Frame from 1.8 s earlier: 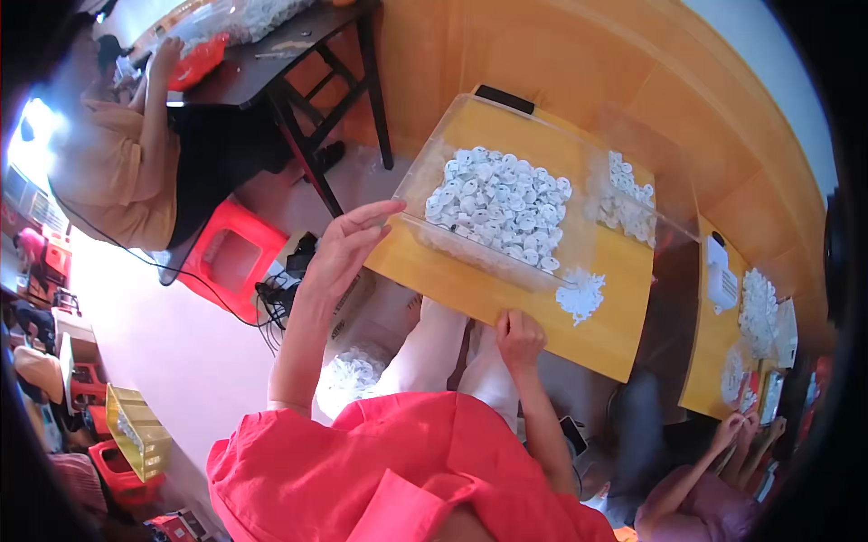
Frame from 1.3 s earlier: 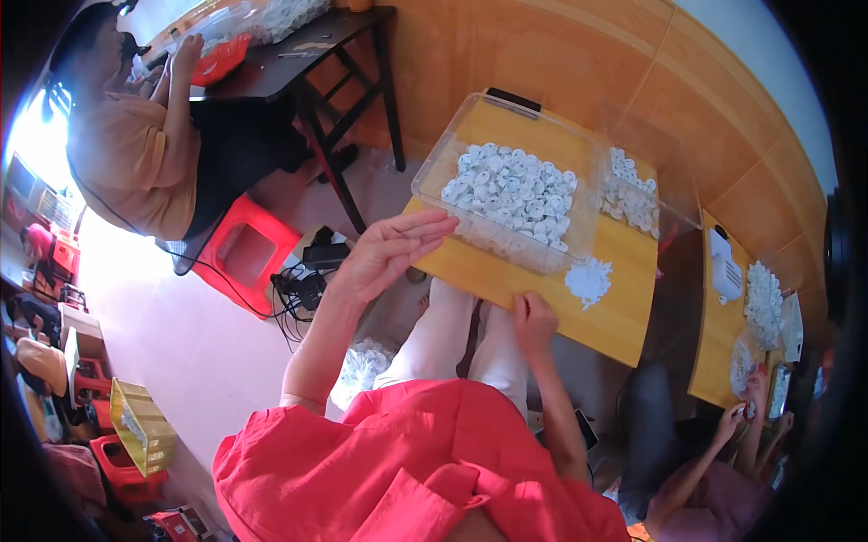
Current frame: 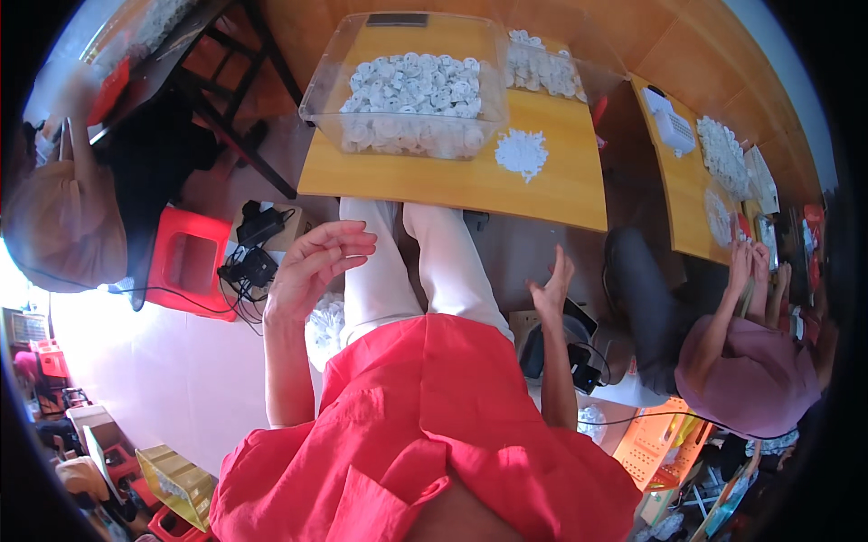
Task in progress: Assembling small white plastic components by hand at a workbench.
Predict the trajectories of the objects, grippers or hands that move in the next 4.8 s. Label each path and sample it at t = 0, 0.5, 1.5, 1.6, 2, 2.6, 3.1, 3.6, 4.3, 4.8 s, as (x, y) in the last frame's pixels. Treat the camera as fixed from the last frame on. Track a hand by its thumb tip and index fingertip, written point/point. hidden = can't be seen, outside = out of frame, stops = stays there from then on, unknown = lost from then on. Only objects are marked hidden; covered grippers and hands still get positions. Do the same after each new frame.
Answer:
round white plastic disc: hidden hidden hidden hidden hidden hidden (367, 61) (421, 178) (432, 180) (437, 183)
left hand: (339, 255)/(359, 226) (356, 227)/(388, 219) (384, 182)/(403, 179) (385, 180)/(405, 178) (385, 74)/(395, 77) (387, 86)/(382, 73) (363, 62)/(368, 52) (409, 183)/(420, 164) (422, 181)/(431, 165) (426, 184)/(437, 169)
right hand: (541, 277)/(559, 253) (527, 255)/(532, 240) (483, 233)/(480, 246) (464, 233)/(462, 247) (410, 263)/(421, 266) (408, 278)/(406, 270) (446, 245)/(451, 222) (523, 210)/(535, 189) (508, 231)/(517, 204) (515, 227)/(517, 217)

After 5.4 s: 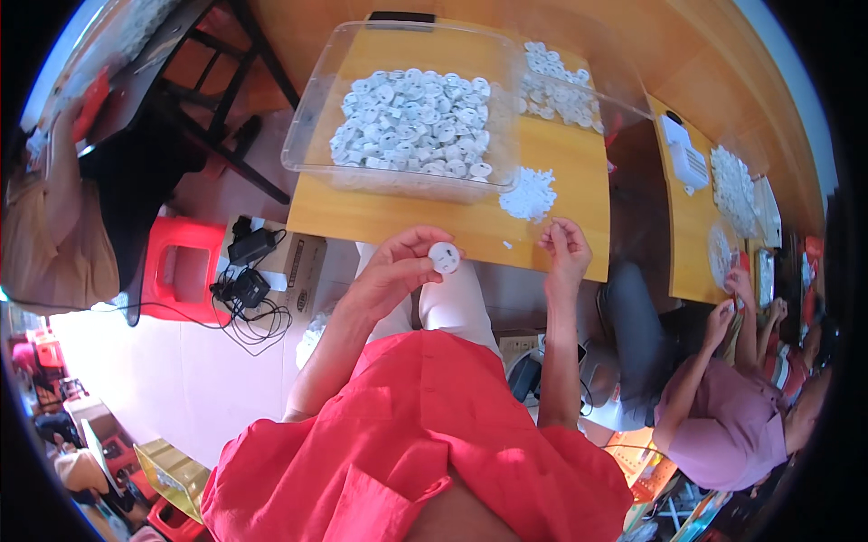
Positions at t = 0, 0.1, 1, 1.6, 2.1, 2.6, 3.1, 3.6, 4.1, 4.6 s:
round white plastic disc: (443, 257) (451, 259) (463, 247) (465, 253) (470, 254) (471, 255) (469, 255) (473, 259) hidden hidden
left hand: (431, 261)/(446, 236) (437, 262)/(454, 236) (455, 251)/(467, 230) (458, 254)/(472, 236) (461, 253)/(476, 239) (462, 256)/(477, 242) (460, 254)/(476, 242) (460, 255)/(467, 230) (204, 357)/(125, 293) unknown
right hand: (556, 226)/(555, 219) (542, 231)/(540, 224) (482, 250)/(485, 243) (481, 255)/(484, 248) (482, 257)/(483, 250) (485, 257)/(488, 253) (481, 256)/(482, 250) (468, 272)/(477, 241) (603, 64)/(616, 57) unknown

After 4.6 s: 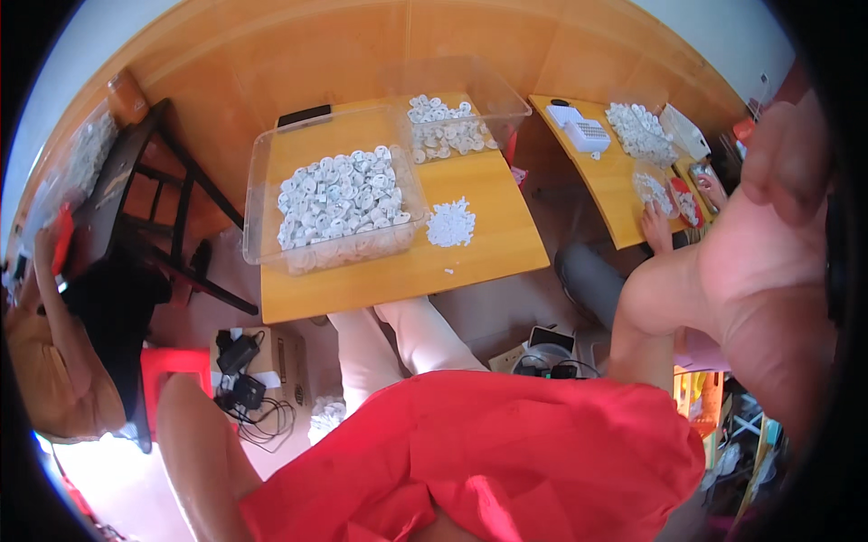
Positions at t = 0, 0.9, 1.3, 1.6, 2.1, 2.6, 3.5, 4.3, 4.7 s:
right hand: (679, 130)/(677, 58) (772, 263)/(787, 178) (785, 283)/(803, 214) (765, 219)/(778, 157) (763, 191)/(779, 143) (755, 200)/(769, 163) (455, 302)/(451, 271) (460, 296)/(458, 289) (461, 269)/(460, 266)

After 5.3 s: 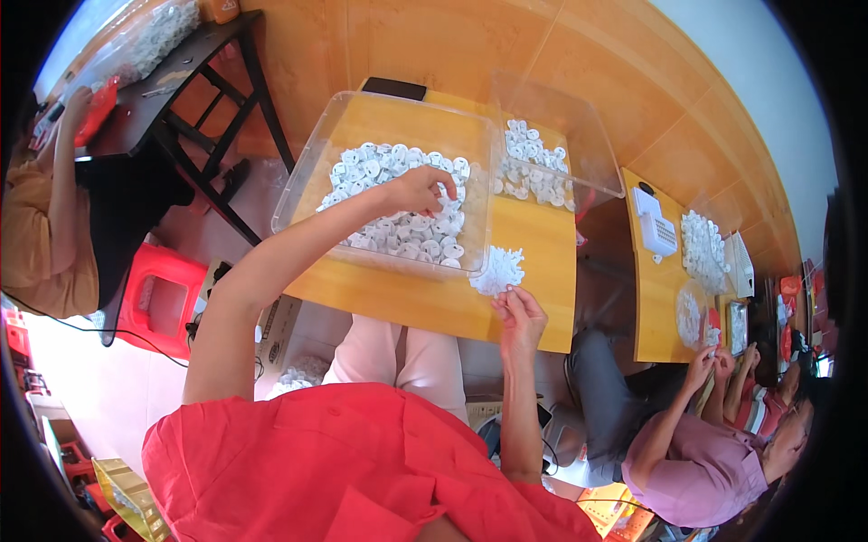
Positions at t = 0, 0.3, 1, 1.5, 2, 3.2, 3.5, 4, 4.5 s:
round white plastic disc: (442, 191) (451, 202) (447, 243) (448, 280) (448, 287) (452, 297) stops
small white plastic pin: hidden hidden hidden (467, 284) (450, 289) (453, 299) (455, 299) hidden hidden
left hand: (438, 209)/(450, 202) (449, 207)/(469, 191) (421, 226)/(453, 227) (432, 268)/(457, 260) (435, 282)/(452, 268) (444, 297)/(457, 282) stops
right hand: (513, 294)/(513, 288) (441, 368)/(437, 363) (443, 388)/(430, 376) (476, 291)/(475, 278) (466, 291)/(466, 283) (467, 303)/(475, 293) (468, 303)/(474, 300) stops

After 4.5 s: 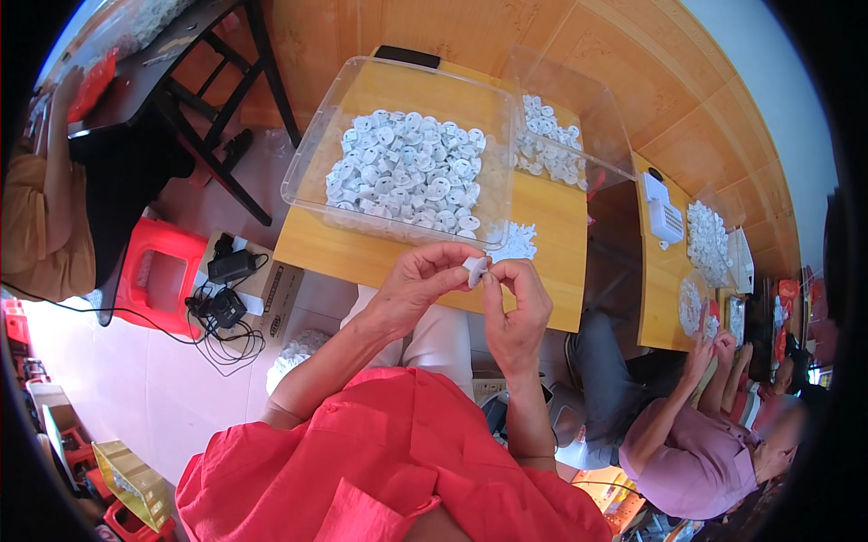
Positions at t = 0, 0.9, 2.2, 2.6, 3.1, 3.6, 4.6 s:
round white plastic disc: (473, 270) (479, 273) (478, 275) (491, 246) hidden hidden hidden
left hand: (466, 271)/(479, 256) (471, 276)/(486, 259) (470, 282)/(481, 264) (455, 269)/(458, 243) (435, 287)/(444, 281) (434, 297)/(444, 295) (454, 299)/(464, 281)
right hand: (489, 277)/(496, 273) (495, 279)/(500, 278) (481, 285)/(498, 266) (488, 255)/(501, 229) (526, 144)/(528, 131) (437, 201)/(437, 192) (477, 295)/(463, 284)

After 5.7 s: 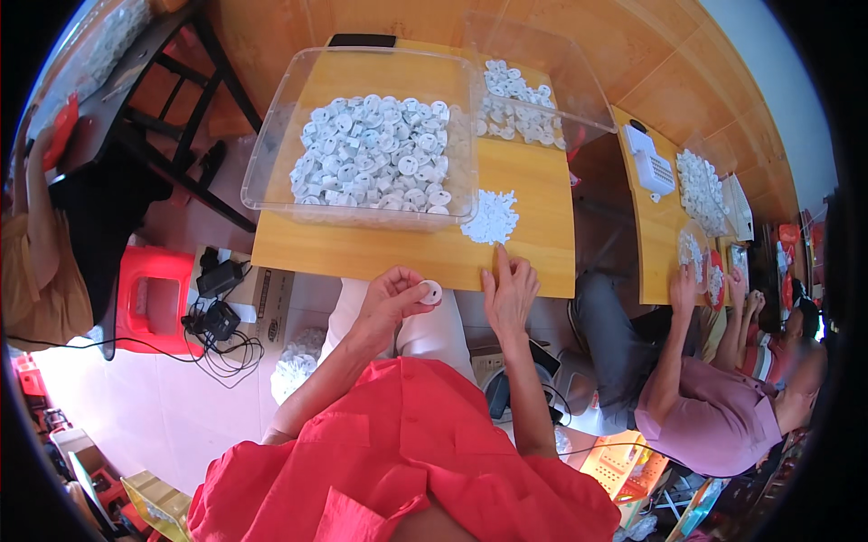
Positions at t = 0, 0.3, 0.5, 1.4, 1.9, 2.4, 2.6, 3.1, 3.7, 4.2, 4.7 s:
small white plastic pin: hidden (491, 254) (490, 254) (489, 265) (483, 280) (481, 280) (469, 288) (450, 292) (439, 291) hidden hidden
left hand: (424, 284)/(423, 281) (422, 284)/(420, 281) (420, 282)/(419, 280) (416, 283)/(416, 281) (414, 283)/(415, 281) (414, 282)/(420, 275) (413, 280)/(425, 270) (421, 288)/(428, 268) (427, 298)/(430, 271) stops
right hand: (488, 273)/(503, 250) (483, 279)/(495, 258) (491, 277)/(499, 259) (482, 298)/(493, 274) (488, 292)/(489, 288) (503, 271)/(501, 270) (483, 274)/(482, 267) (456, 292)/(458, 281) stops

